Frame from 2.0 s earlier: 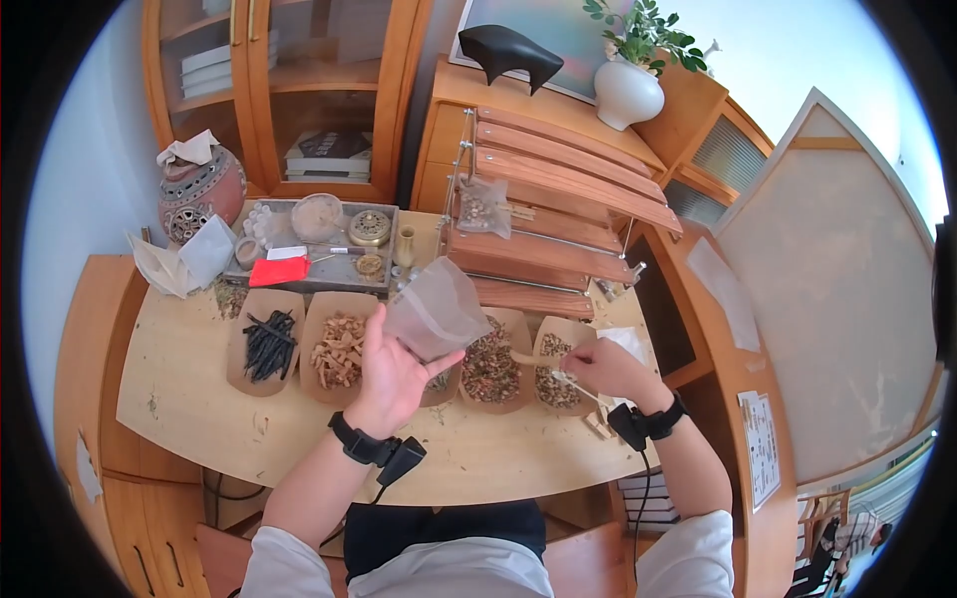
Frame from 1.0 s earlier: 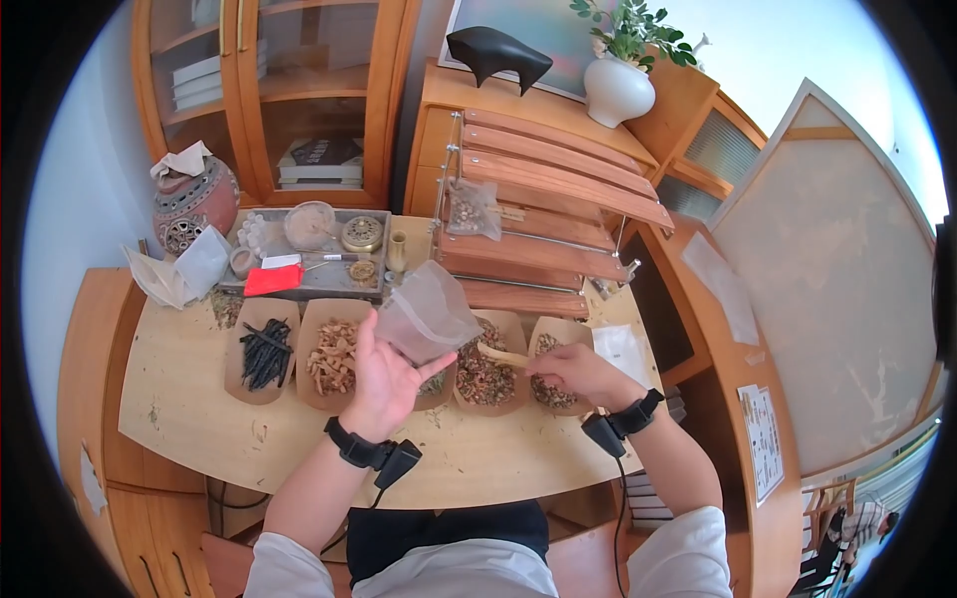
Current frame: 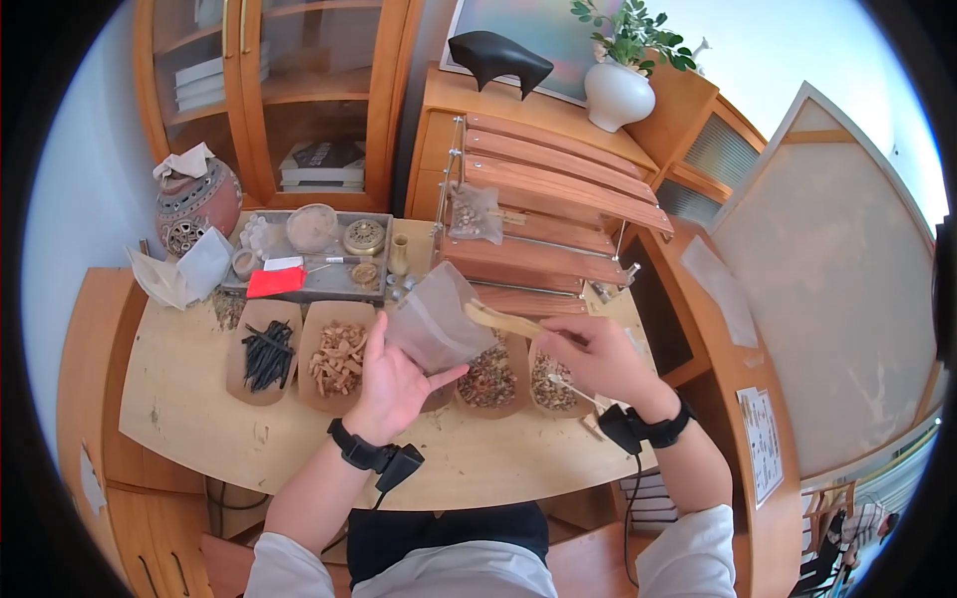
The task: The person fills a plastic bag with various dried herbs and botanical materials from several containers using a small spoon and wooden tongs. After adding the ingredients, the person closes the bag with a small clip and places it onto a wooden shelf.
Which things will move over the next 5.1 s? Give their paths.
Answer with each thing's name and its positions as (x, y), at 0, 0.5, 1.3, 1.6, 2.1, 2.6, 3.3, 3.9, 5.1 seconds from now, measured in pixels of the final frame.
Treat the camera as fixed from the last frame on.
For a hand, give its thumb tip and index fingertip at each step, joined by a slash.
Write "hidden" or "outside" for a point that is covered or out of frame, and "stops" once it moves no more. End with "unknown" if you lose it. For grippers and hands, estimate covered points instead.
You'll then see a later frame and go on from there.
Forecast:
translucent plastic bag: (440, 318) (417, 309) (419, 310) (417, 309) (421, 310) (428, 313) (439, 319) (427, 312) (428, 312)
wooden tongs: (508, 323) (499, 335) (515, 335) (514, 347) (505, 354) (523, 342) (508, 323) (495, 343) (514, 353)
left hand: (380, 310)/(433, 308) (355, 310)/(408, 299) (355, 309)/(410, 299) (357, 309)/(413, 299) (361, 309)/(416, 302) (366, 310)/(419, 304) (380, 312)/(433, 307) (369, 310)/(419, 303) (369, 309)/(421, 306)
right hand: (545, 340)/(544, 334) (522, 345)/(525, 337) (541, 336)/(540, 333) (542, 343)/(541, 343) (529, 358)/(531, 359) (555, 352)/(547, 362) (543, 336)/(543, 326) (521, 344)/(519, 340) (536, 355)/(543, 357)

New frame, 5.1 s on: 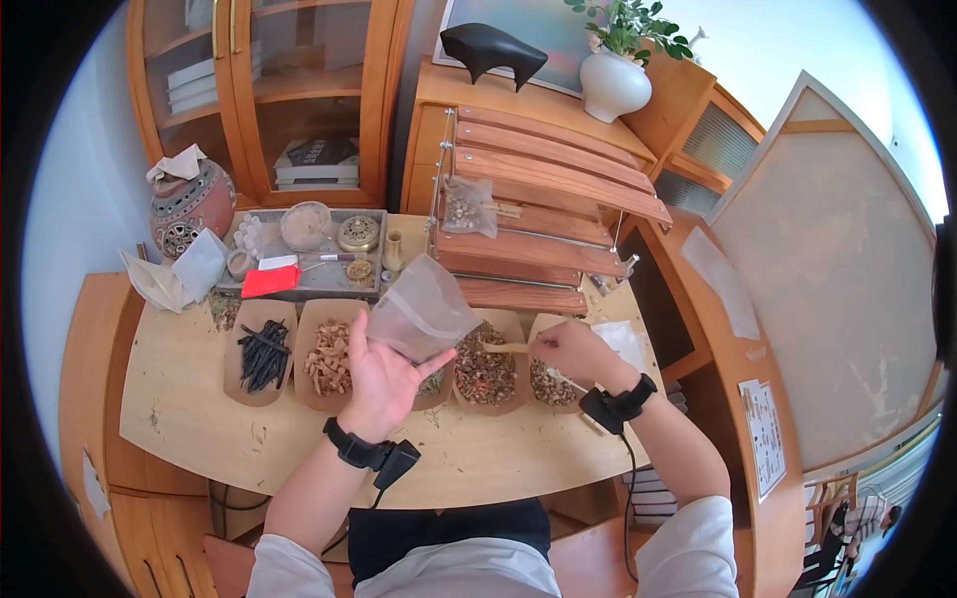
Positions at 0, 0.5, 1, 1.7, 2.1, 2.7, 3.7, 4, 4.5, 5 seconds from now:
wooden tongs: (511, 348) (506, 356) (528, 322) (530, 332) (519, 360) (503, 358) (535, 342) (492, 389) (529, 363) (511, 363)
right hand: (534, 349)/(541, 352) (529, 363)/(525, 362) (565, 336)/(552, 343) (564, 343)/(563, 340) (544, 362)/(550, 370) (531, 367)/(524, 375) (555, 356)/(552, 348) (526, 401)/(525, 391) (557, 368)/(560, 375) (526, 372)/(531, 369)

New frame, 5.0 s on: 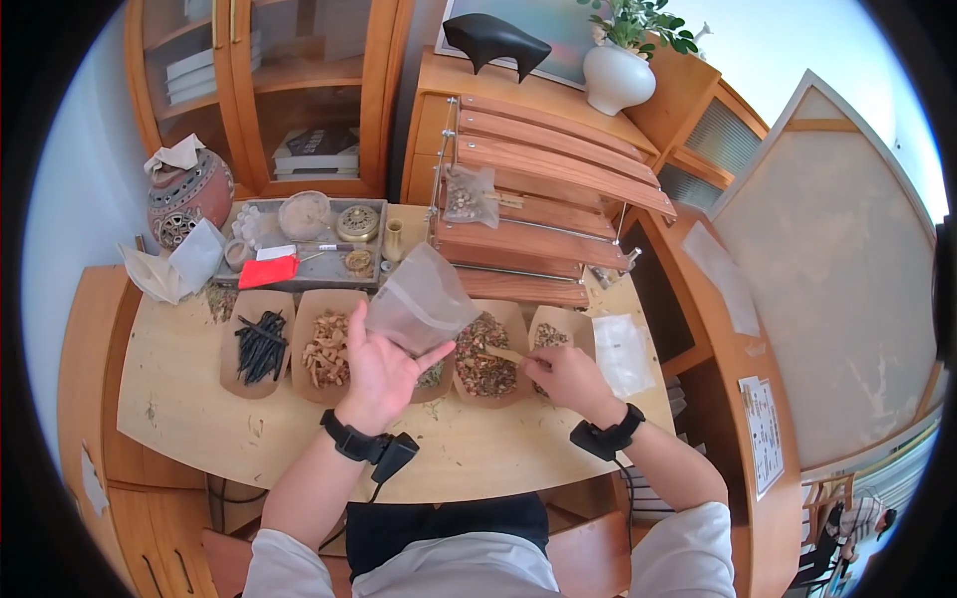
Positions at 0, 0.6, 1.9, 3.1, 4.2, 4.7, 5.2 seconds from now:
translucent plastic bag: (422, 299) (423, 300) hidden (422, 301) (393, 291) (386, 312) (412, 284)
wooden tongs: (511, 356) (524, 328) (519, 341) (517, 337) (552, 327) (512, 376) (541, 359)
right hand: (527, 365)/(532, 362) (552, 344)/(550, 347) (548, 349)/(548, 342) (548, 349)/(543, 351) (582, 348)/(575, 340) (546, 388)/(545, 376) (567, 365)/(569, 372)

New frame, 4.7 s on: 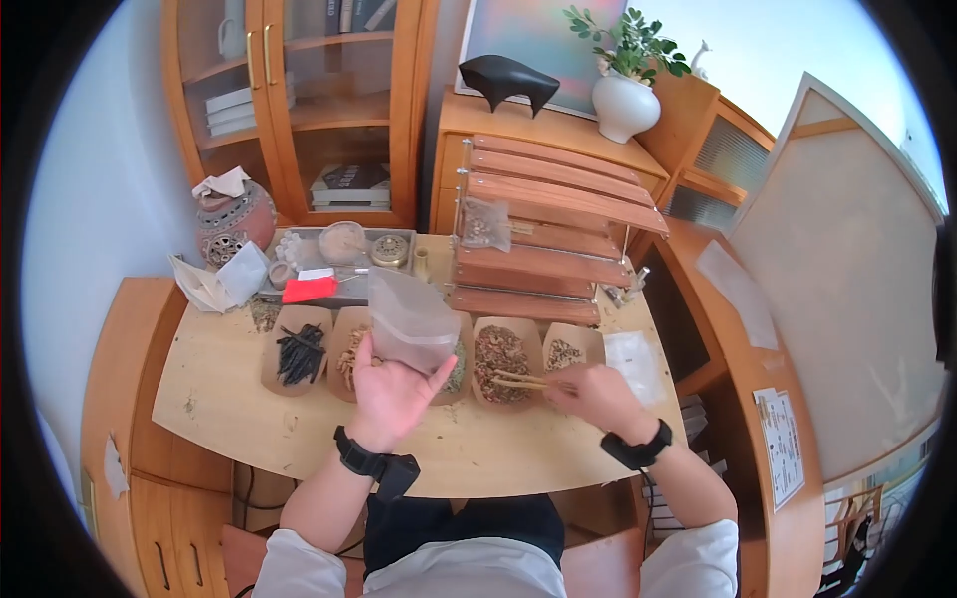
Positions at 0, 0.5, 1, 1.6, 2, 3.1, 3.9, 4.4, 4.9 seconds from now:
translucent plastic bag: (411, 321) (433, 298) (444, 313) (443, 314) (442, 314) (458, 322) (432, 306) (434, 309) (441, 311)
wooden tongs: (522, 381) (550, 368) (525, 364) (525, 354) (520, 362) (510, 327) (523, 348) (539, 340) (520, 353)
left hand: (374, 330)/(415, 314) (387, 304)/(434, 293) (399, 312)/(442, 306) unknown
right hand: (552, 391)/(552, 382) (573, 372)/(576, 380) (543, 368)/(551, 374) (549, 357)/(553, 363) (536, 371)/(542, 372) (540, 341)/(540, 332) (546, 351)/(546, 349) (565, 343)/(568, 349) (541, 360)/(545, 359)

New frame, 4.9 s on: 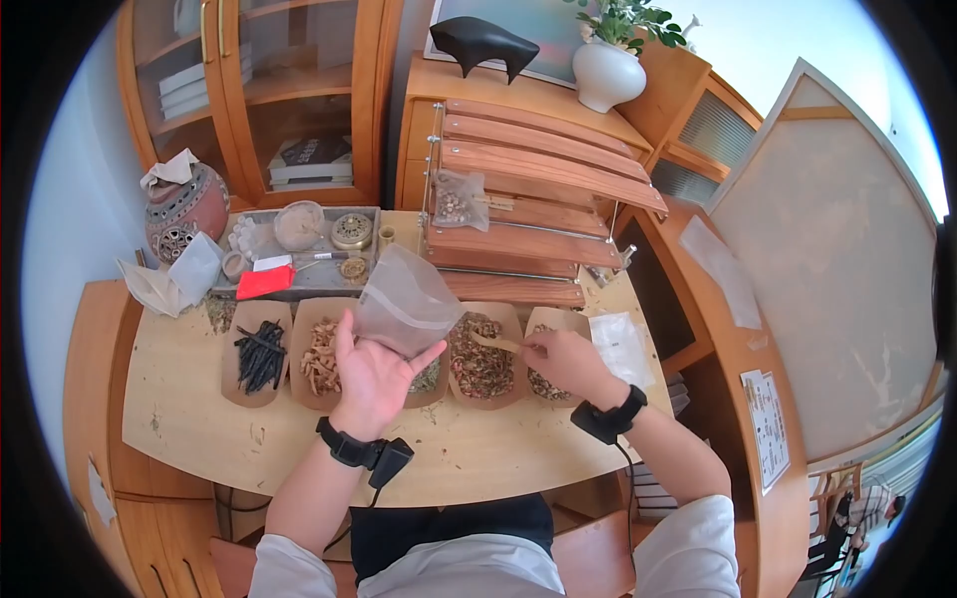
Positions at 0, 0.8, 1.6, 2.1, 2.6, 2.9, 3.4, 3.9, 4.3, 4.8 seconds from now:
translucent plastic bag: (412, 303) (424, 308) (419, 306) (417, 306) (418, 306) (429, 311) (410, 302) hidden hidden hidden
wooden tongs: (502, 344) (501, 302) (519, 357) (500, 356) (518, 334) (502, 302) (506, 341) (516, 359) (508, 356) (504, 354)
right hand: (526, 352)/(530, 349) (540, 320)/(536, 317) (548, 359)/(554, 368) (521, 364)/(523, 366) (552, 350)/(539, 359) (539, 318)/(527, 328) (545, 355)/(546, 342) (546, 372)/(546, 369) (537, 360)/(542, 370) (531, 363)/(528, 367)

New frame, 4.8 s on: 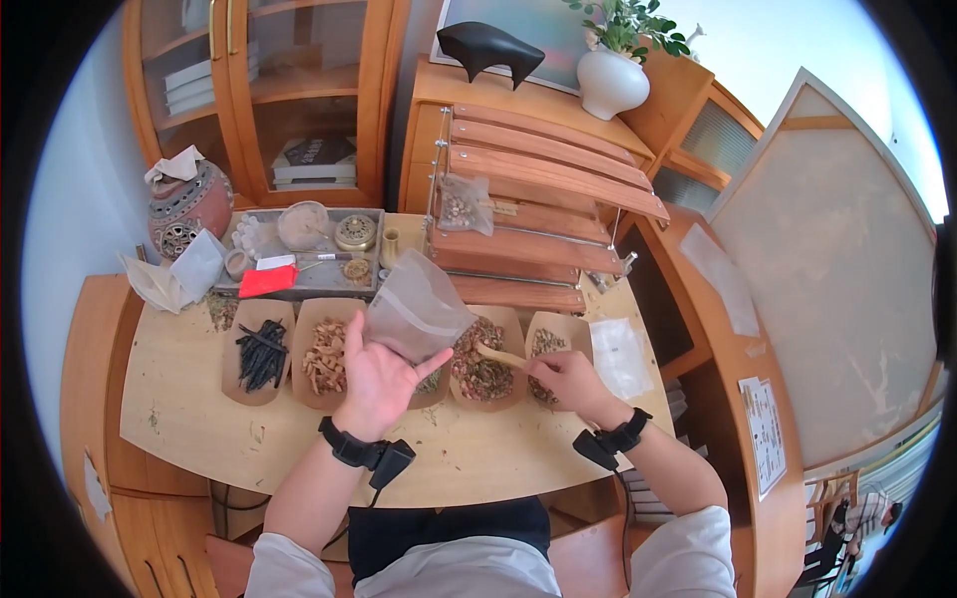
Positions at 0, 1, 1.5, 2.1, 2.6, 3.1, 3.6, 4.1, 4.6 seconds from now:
translucent plastic bag: hidden (409, 303) (411, 304) (413, 305) (413, 304) (413, 304) (422, 309) stops
wooden tongs: (505, 357) (504, 349) (506, 349) (503, 324) (527, 343) (501, 349) (522, 323) (502, 321) (519, 362)
right hand: (532, 366)/(529, 371) (540, 361)/(539, 348) (530, 361)/(531, 357) (528, 336)/(530, 334) (554, 342)/(557, 345) (524, 358)/(525, 355) (557, 338)/(551, 340) (548, 338)/(543, 332) (548, 363)/(554, 375)

